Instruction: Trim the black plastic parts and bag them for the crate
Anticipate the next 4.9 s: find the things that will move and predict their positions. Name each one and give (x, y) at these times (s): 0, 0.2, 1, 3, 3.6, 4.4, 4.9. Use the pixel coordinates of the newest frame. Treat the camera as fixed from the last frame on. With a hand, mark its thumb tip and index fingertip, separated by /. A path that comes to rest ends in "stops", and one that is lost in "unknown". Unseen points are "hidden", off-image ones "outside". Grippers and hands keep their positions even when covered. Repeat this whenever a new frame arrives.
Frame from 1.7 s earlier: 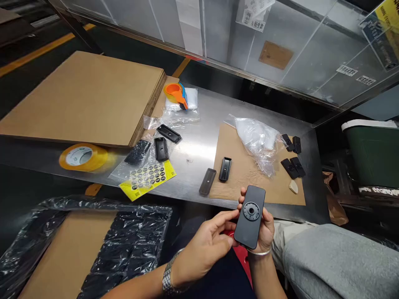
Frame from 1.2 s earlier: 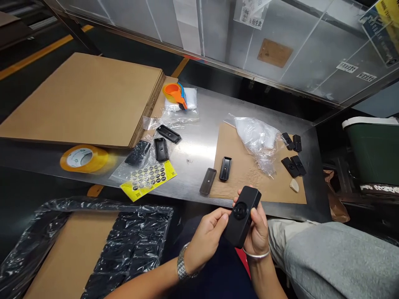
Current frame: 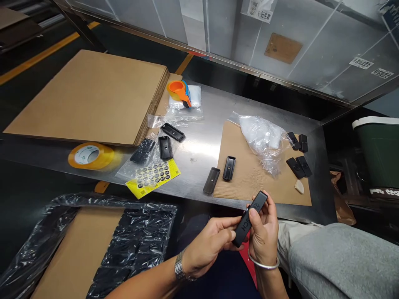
black plastic shell: (249, 218) (247, 219) (244, 215) (248, 181) stops
black plastic shell: (229, 168) (229, 168) (229, 168) (246, 190) (246, 194) (231, 172) (231, 175)
black plastic shell: (211, 181) (211, 181) (211, 181) (211, 181) (211, 181) (218, 178) (232, 192)
left hand: (240, 235)/(253, 220) (240, 233)/(254, 223) (237, 218)/(249, 218) (239, 205)/(243, 187) (243, 214)/(241, 193) (220, 187)/(216, 177) (226, 193)/(234, 191)
right hand: (252, 209)/(264, 193) (250, 209)/(263, 194) (246, 207)/(258, 190) (255, 182)/(259, 174) (263, 185)/(255, 176) (230, 170)/(231, 167) (246, 180)/(241, 175)

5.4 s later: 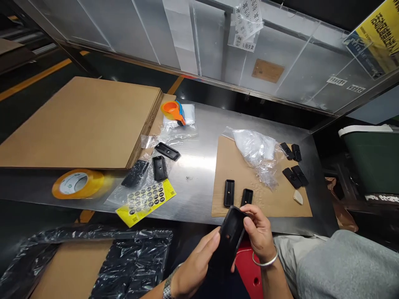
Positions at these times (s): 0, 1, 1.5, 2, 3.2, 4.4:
black plastic shell: (228, 238) (229, 231) (229, 233) (212, 211) (205, 194) (205, 194)
left hand: (222, 231)/(237, 238) (217, 229)/(235, 242) (221, 238)/(236, 235) (213, 217)/(214, 209) (222, 178)/(230, 181) (228, 187)/(239, 198)
right hand: (244, 219)/(241, 212) (243, 211)/(244, 199) (247, 216)/(246, 202) (229, 198)/(233, 191) (235, 193)/(235, 185) (242, 193)/(239, 191)

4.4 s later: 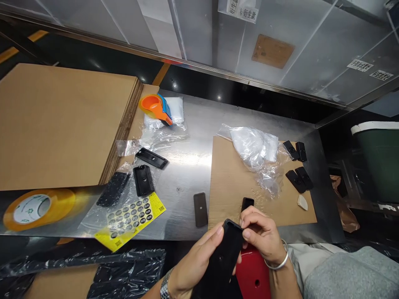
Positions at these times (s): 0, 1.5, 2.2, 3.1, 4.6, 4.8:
black plastic shell: (224, 253) (226, 215) (225, 199) (223, 212) stops
small clear plastic bag: hidden hidden hidden (240, 187) (228, 189) (212, 184)
left hand: (225, 226)/(240, 237) (223, 204)/(225, 199) (221, 200)/(220, 189) (241, 181)/(243, 179) (220, 203)/(226, 197) (210, 194)/(214, 190)
right hand: (245, 233)/(241, 230) (254, 189)/(251, 192) (267, 157)/(268, 155) (259, 191)/(263, 181) (226, 205)/(225, 209) (228, 205)/(229, 203)

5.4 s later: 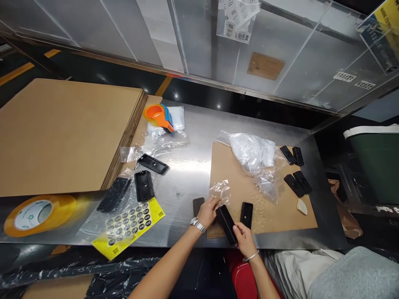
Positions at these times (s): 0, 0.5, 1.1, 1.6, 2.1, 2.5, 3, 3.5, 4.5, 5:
black plastic shell: (227, 224) (232, 220) (233, 209) (228, 206) (216, 181) stops
small clear plastic bag: (219, 193) (219, 195) (232, 202) (229, 201) (217, 183) (218, 179) (216, 182) stops
small clear plastic bag: hidden hidden hidden hidden hidden hidden (253, 184) (230, 208) (213, 226) (173, 211)
left hand: (218, 204)/(222, 201) (221, 205)/(223, 204) (227, 217)/(229, 215) (227, 200)/(230, 200) (219, 184)/(219, 183) (216, 188)/(212, 178) (244, 182)/(247, 184) (233, 197)/(228, 199) (208, 220)/(207, 229) (171, 222)/(178, 212)
right hand: (234, 226)/(230, 228) (237, 221)/(234, 227) (238, 215)/(238, 210) (235, 200)/(231, 203) (236, 190)/(233, 185) (264, 161)/(265, 159) (255, 181)/(253, 178) (248, 205)/(247, 194) (217, 228)/(221, 231) (202, 220)/(204, 216)

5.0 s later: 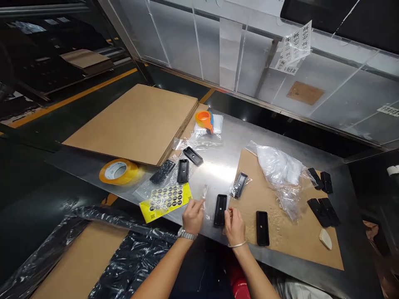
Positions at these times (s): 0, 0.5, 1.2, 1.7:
black plastic shell: (220, 210) (222, 230) (216, 228) (218, 221)
small clear plastic bag: (203, 198) (203, 196) (213, 220) (217, 217)
left hand: (201, 205)/(207, 200) (207, 204)/(209, 202) (208, 218)/(211, 215) (217, 227)/(221, 227)
right hand: (225, 213)/(226, 211) (229, 232)/(227, 237) (224, 231)/(222, 232) (226, 227)/(230, 217)

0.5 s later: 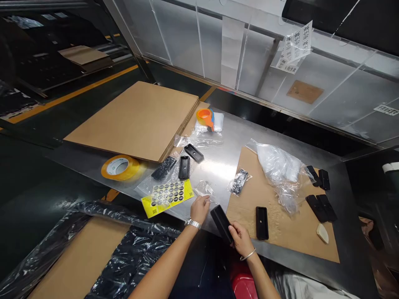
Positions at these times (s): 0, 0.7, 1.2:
black plastic shell: (223, 225) (217, 223) (219, 216)
small clear plastic bag: (204, 192) (214, 216) (218, 212)
left hand: (208, 200)/(210, 198) (209, 213)/(212, 210) (219, 222)/(222, 222)
right hand: (230, 226)/(228, 231) (225, 225)/(223, 227) (227, 222)/(230, 213)

